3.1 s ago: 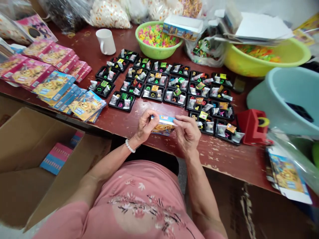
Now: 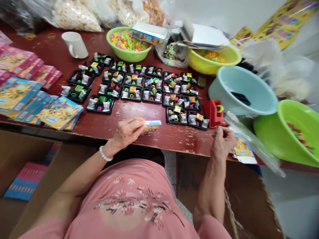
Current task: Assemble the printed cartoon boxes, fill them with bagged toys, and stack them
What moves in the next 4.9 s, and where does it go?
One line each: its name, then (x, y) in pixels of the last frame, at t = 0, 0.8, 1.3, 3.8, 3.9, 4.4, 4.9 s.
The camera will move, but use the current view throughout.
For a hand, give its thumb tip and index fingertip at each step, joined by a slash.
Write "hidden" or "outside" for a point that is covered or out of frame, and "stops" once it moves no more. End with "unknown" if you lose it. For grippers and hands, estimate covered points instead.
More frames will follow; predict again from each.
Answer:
blue cartoon box: (150, 125) (154, 128) (139, 119) (55, 111) stops
blue cartoon box: (243, 147) (243, 147) hidden (255, 151) (243, 138) (142, 138) (138, 128)
left hand: (143, 125)/(144, 126) (145, 131)/(152, 126) (131, 118)/(132, 116) (127, 132)/(127, 123) (155, 152)/(153, 130) (140, 154)/(147, 151) (145, 140)/(145, 130)
right hand: (216, 124)/(212, 127) (149, 129)/(158, 126) (147, 124)/(153, 120) (250, 162)/(248, 158) (232, 157)/(230, 149) (146, 141)/(153, 126) (145, 128)/(151, 131)

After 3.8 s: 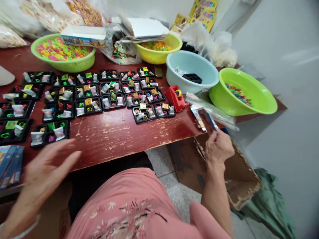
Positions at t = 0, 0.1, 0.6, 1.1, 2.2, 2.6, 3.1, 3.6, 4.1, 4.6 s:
blue cartoon box: (208, 122) (188, 117) (95, 158) (96, 144) (105, 147) (95, 147) (105, 157) (109, 166) (109, 172) (109, 171)
left hand: (91, 152)/(89, 141) (127, 159)/(121, 136) (106, 172)/(118, 162) (108, 154)/(109, 141) (115, 150)/(112, 144) (106, 148)/(108, 146) (107, 154)/(96, 140) (107, 153)/(108, 149) (110, 156)/(110, 155) (108, 155)/(111, 156)
right hand: (212, 131)/(210, 127) (195, 135)/(191, 127) (110, 154)/(112, 136) (106, 140)/(113, 140) (101, 158)/(110, 157) (112, 141)/(109, 130) (120, 143)/(123, 130) (123, 146)/(125, 144) (121, 154)/(125, 152) (125, 152)/(124, 151)

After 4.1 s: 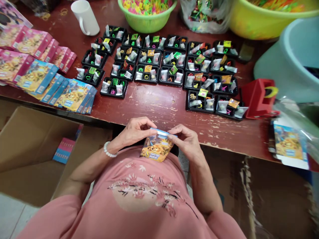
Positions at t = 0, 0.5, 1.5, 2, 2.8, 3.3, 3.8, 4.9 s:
blue cartoon box: (157, 145) (157, 145) (159, 146) (158, 142) (155, 141) (154, 141) (154, 123) (154, 119)
left hand: (157, 131)/(155, 130) (156, 130)/(157, 132) (161, 133)/(163, 132) (158, 131)/(159, 129) (155, 138)/(163, 133) (155, 137)/(161, 135) (143, 121)/(143, 112) (149, 134)/(158, 105)
right hand: (167, 135)/(169, 134) (170, 134)/(169, 133) (273, 105)/(282, 110) unknown

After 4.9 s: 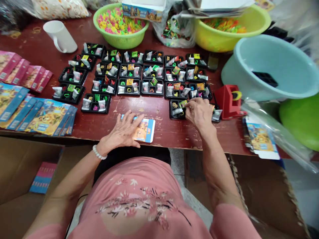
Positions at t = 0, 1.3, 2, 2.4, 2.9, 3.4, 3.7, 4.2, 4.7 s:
blue cartoon box: (140, 129) (133, 119) (139, 118) (137, 117) (140, 119) (141, 119) (135, 125) (134, 154) (133, 156)
black tray of bagged toys: (181, 110) (178, 111) (158, 119) (157, 119) (157, 120) (155, 119) hidden hidden hidden
left hand: (137, 146)/(142, 116) (138, 133)/(135, 108) (141, 132)/(140, 105) (140, 132)/(139, 105) (140, 133)/(141, 107) (144, 133)/(145, 114) (139, 129)/(144, 117) (132, 151)/(117, 131) (125, 148)/(121, 151)
right hand: (188, 106)/(184, 107) (174, 121)/(178, 101) (155, 130)/(155, 108) (155, 132)/(156, 109) (151, 133)/(155, 109) (153, 123)/(155, 123) (142, 130)/(141, 128) (138, 148)/(149, 137) (143, 147)/(147, 146)

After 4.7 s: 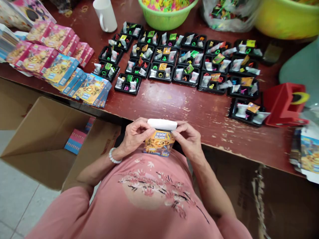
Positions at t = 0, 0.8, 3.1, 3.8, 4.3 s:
blue cartoon box: (159, 139) (161, 141) (175, 106) (176, 105) (177, 103)
left hand: (154, 130)/(149, 132) (159, 129)/(157, 128) (169, 105)/(172, 106) (168, 111)/(172, 110) (169, 107)/(173, 103)
right hand: (171, 133)/(174, 134) (170, 131)/(173, 132) (281, 122)/(278, 127) (173, 107)/(174, 99) (173, 105)/(183, 92)

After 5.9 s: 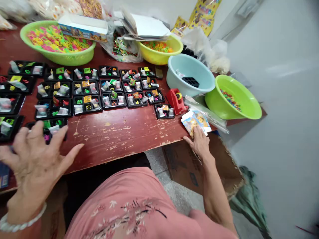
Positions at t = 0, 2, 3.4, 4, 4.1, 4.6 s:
blue cartoon box: (192, 123) (113, 153) (111, 156) (122, 166) (122, 169) (122, 170)
left hand: (83, 146)/(70, 125) (117, 172)/(123, 144) (110, 152)/(97, 137) (112, 154)/(111, 151) (112, 154)/(110, 148) (116, 157)/(116, 157)

